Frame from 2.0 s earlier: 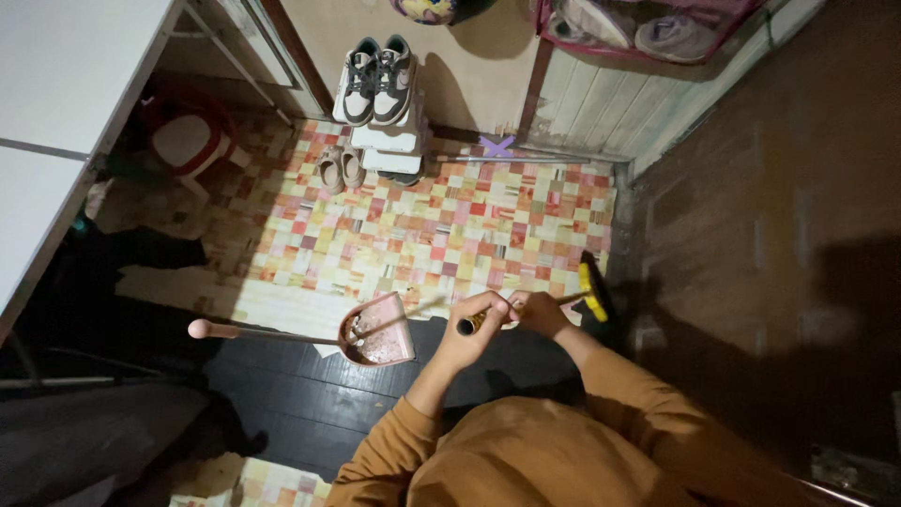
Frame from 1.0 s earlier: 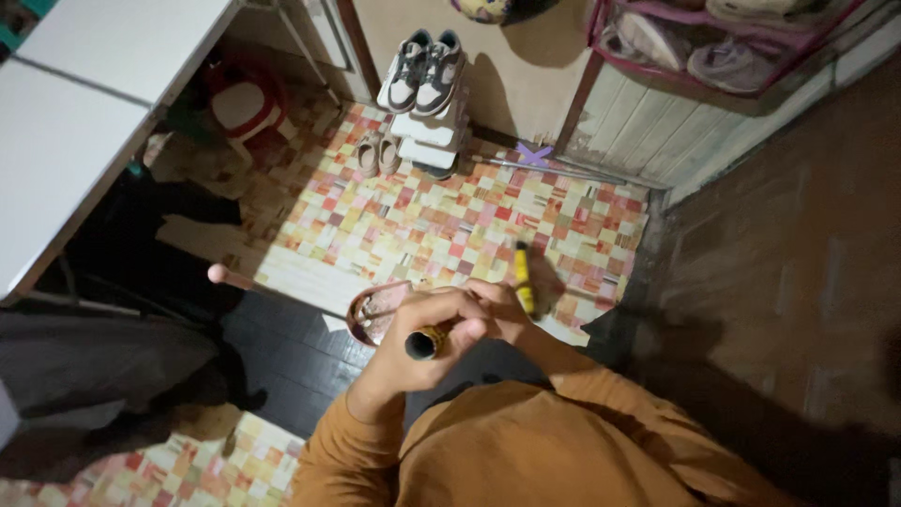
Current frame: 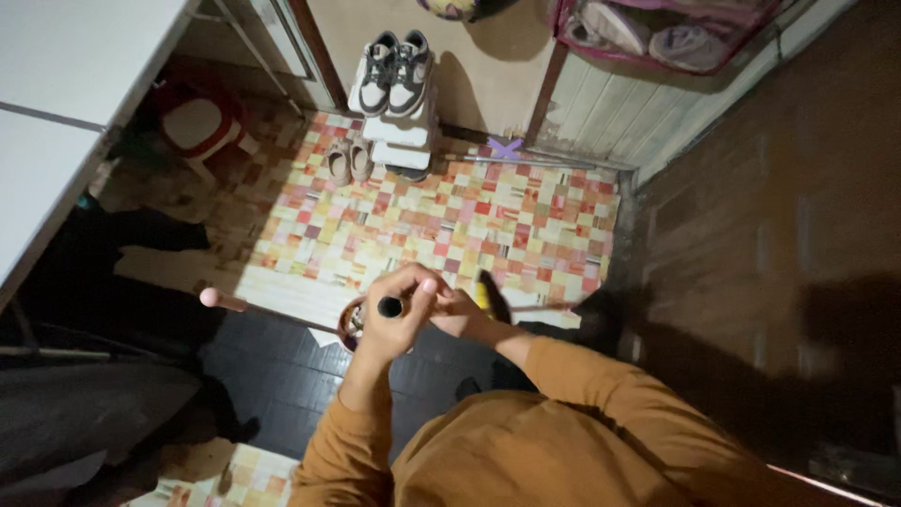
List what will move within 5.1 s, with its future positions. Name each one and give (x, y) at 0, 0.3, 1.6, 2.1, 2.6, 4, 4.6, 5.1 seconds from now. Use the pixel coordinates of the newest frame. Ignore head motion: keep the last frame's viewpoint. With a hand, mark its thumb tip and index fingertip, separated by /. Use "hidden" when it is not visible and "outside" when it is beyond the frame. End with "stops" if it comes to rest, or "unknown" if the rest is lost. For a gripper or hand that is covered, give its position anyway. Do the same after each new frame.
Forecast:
yellow broom with black bristles: (445, 300) (414, 278) (482, 276) (458, 285) (567, 286) (371, 272) outside (173, 504)
pink long-handled dustpan: (348, 328) (348, 328) (348, 328) (348, 328) (348, 328) (348, 328) (305, 343) (301, 330)
left hand: (433, 279)/(440, 291) (404, 248)/(409, 257) (511, 266)/(517, 276) (486, 304)/(483, 308) (554, 284)/(555, 295) (386, 273)/(379, 234) outside/(121, 474) outside/(166, 484)
right hand: (421, 306)/(415, 286) (418, 290)/(408, 276) (456, 289)/(455, 271) (441, 299)/(434, 285) (530, 285)/(528, 275) (374, 318)/(367, 307) (223, 314)/(175, 310) (223, 299)/(183, 294)

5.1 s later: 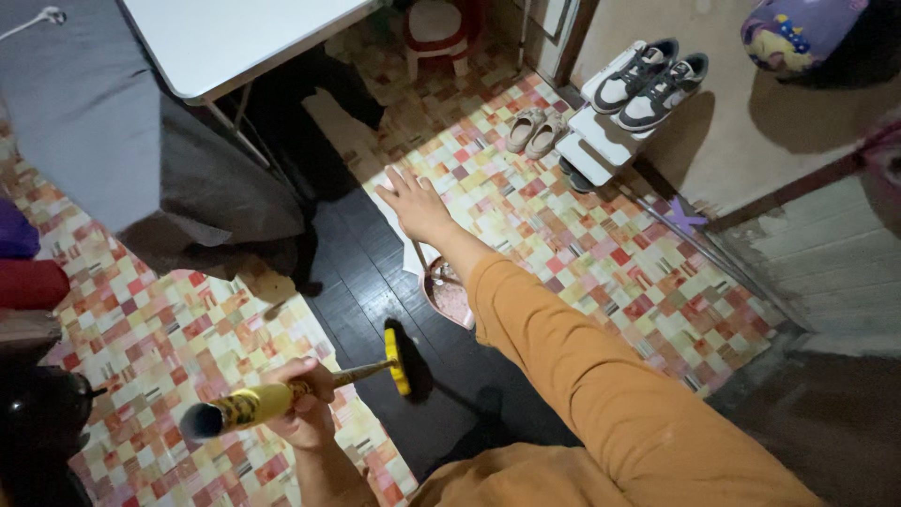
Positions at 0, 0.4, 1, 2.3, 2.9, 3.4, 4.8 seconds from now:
yellow broom with black bristles: (307, 387) (315, 352) (420, 299) (645, 305) (648, 269) (629, 192) (726, 294)
pink long-handled dustpan: (436, 279) (443, 274) (512, 273) (833, 410) (718, 378) stops
left hand: (302, 405)/(307, 362) (312, 369)/(319, 328) (425, 279)/(430, 260) (663, 307)/(661, 307) (685, 249)/(666, 257) (621, 206)/(629, 185) (715, 316)/(727, 295)
right hand: (404, 213)/(380, 188) (414, 209)/(406, 202) (586, 198)/(584, 184) outside outside (768, 164)/(731, 167) (732, 254)/(752, 280)

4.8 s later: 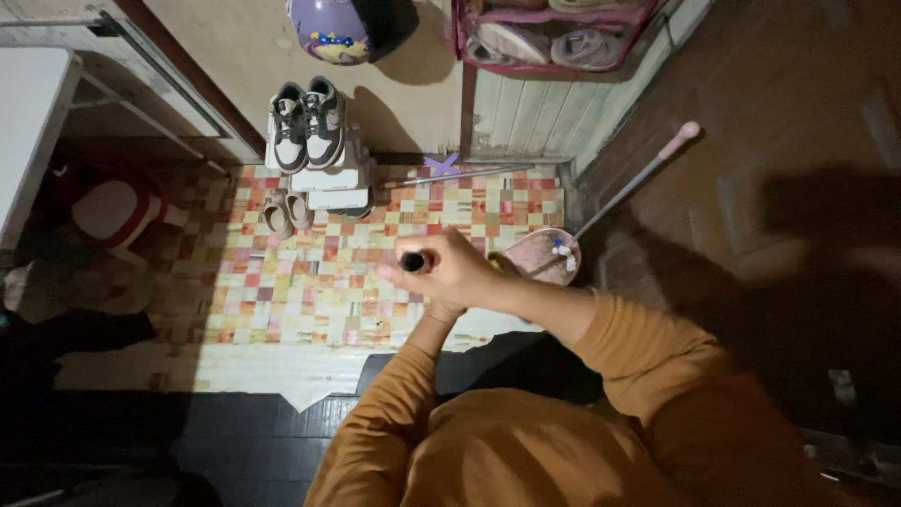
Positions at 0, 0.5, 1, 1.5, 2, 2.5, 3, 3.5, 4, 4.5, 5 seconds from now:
yellow broom with black bristles: (443, 268) (358, 298) (353, 316) (382, 296) (320, 328) (264, 385) (213, 400) (2, 438) (59, 384) (192, 376) (343, 383)
left hand: (471, 268)/(467, 245) (380, 293)/(374, 282) (380, 319)/(369, 300) (426, 305)/(427, 294) (364, 339)/(368, 320) (300, 383)/(295, 365) (272, 397)/(276, 385) (100, 417)/(115, 399) (118, 379)/(114, 364) (247, 377)/(252, 351) (380, 385)/(390, 373)
right hand: (386, 276)/(417, 276) (365, 265)/(387, 276) (359, 298)/(378, 309) (322, 320)/(334, 321) (223, 387)/(256, 375) (266, 396)/(282, 416) (118, 459)/(142, 465) outside (53, 382)/(43, 386) (135, 403)/(124, 407) (243, 440)/(232, 438)

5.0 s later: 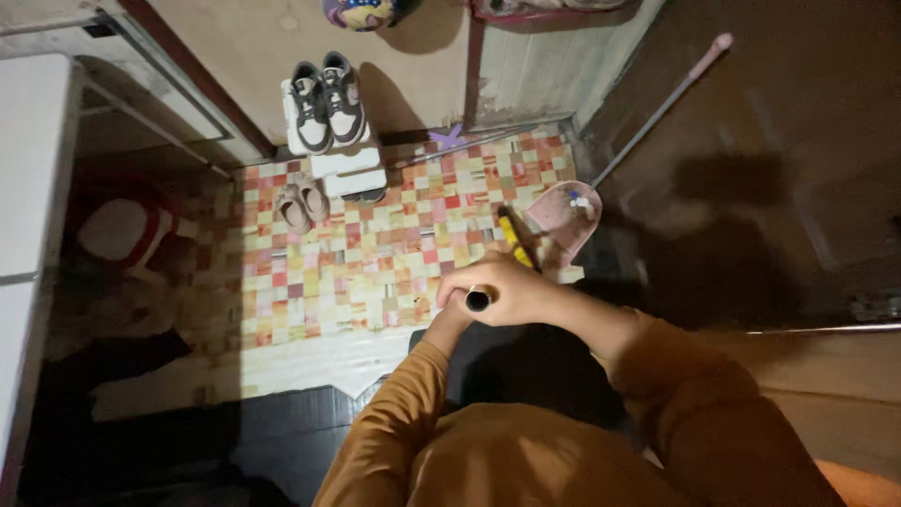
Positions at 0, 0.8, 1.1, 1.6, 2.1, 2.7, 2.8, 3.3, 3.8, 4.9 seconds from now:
yellow broom with black bristles: (501, 268) (426, 367) (498, 336) (669, 249) (709, 259) (470, 366) (470, 360) (568, 274) (628, 231) (537, 283)
left hand: (509, 288)/(515, 276) (438, 368)/(430, 355) (500, 340)/(492, 327) (649, 263)/(648, 247) (658, 280)/(654, 255) (478, 355)/(469, 343) (477, 352)/(468, 341) (562, 284)/(551, 256) (600, 238)/(599, 227) (536, 281)/(527, 267)
right hand: (458, 302)/(446, 302) (471, 343)/(461, 352) (543, 323)/(532, 332) (707, 273)/(695, 278) (795, 250)/(792, 250) (511, 336)/(503, 345) (509, 326)/(501, 335) (599, 249)/(589, 262) (634, 217)/(620, 222) (583, 260)/(578, 269)

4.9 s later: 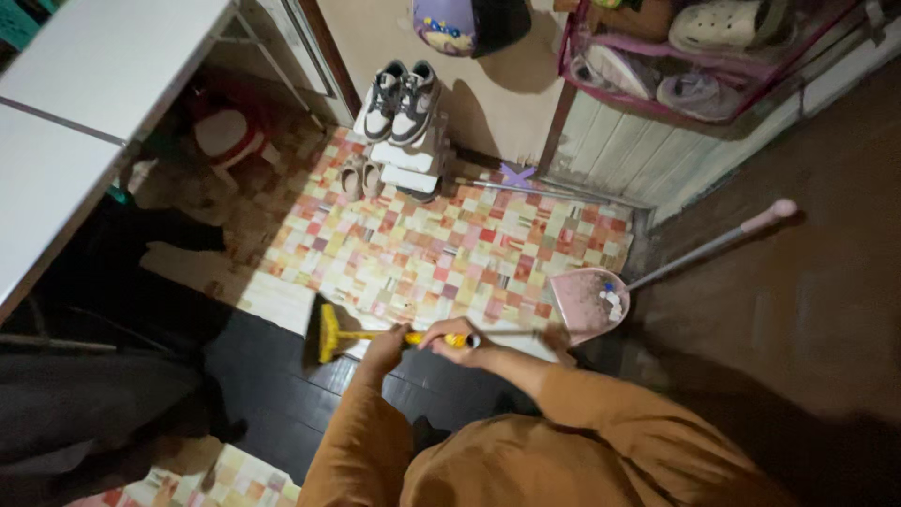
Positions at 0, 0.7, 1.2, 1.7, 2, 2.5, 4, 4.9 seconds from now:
yellow broom with black bristles: (398, 337) (506, 301) (312, 307) (239, 313) (289, 304) (424, 307) (279, 326) (504, 338)
left hand: (417, 336)/(417, 320) (511, 305)/(522, 295) (339, 318)/(346, 309) (268, 321)/(269, 309) (307, 313)/(313, 300) (441, 322)/(446, 310) (301, 332)/(305, 316) (511, 343)/(515, 335)
right hand: (432, 337)/(422, 342) (464, 281)/(453, 278) (221, 296)/(217, 291) (248, 307)/(250, 311) (289, 287)/(288, 295) (383, 299)/(384, 302) (286, 332)/(277, 335) (463, 345)/(455, 345)

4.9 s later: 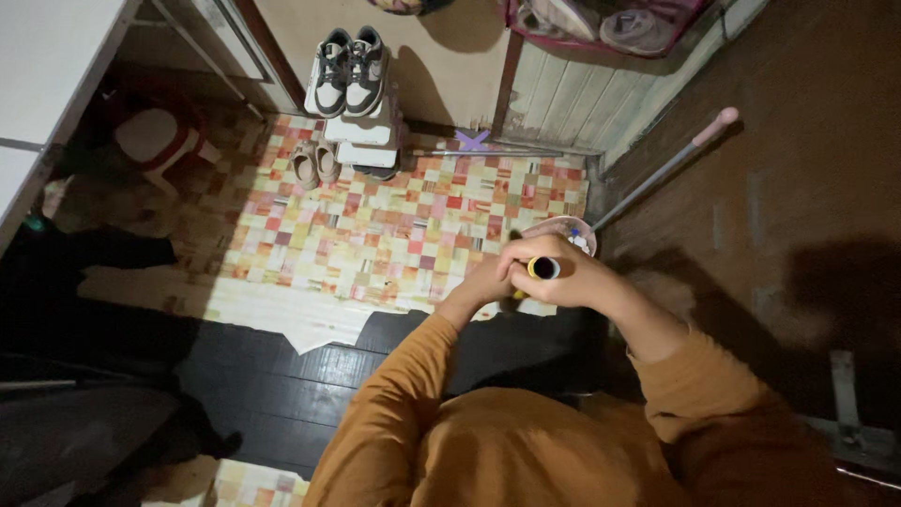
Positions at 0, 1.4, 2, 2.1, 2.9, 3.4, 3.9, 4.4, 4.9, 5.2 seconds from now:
yellow broom with black bristles: (531, 272) (340, 287) (480, 262) (486, 254) (352, 288) (332, 300) (444, 285) (490, 271) (377, 299) (299, 311)
left hand: (526, 282)/(528, 275) (350, 303)/(352, 294) (490, 276)/(494, 265) (498, 274)/(502, 264) (354, 304)/(353, 283) (351, 308)/(349, 292) (450, 290)/(450, 285) (496, 295)/(499, 283) (378, 314)/(377, 298) (313, 318)/(311, 306)
right hand: (510, 274)/(501, 277) (336, 289)/(329, 297) (457, 262)/(450, 267) (459, 272)/(452, 276) (360, 272)/(350, 274) (351, 286)/(345, 290) (419, 285)/(410, 288) (449, 295)/(432, 293) (377, 297)/(363, 300) (318, 307)/(307, 313)

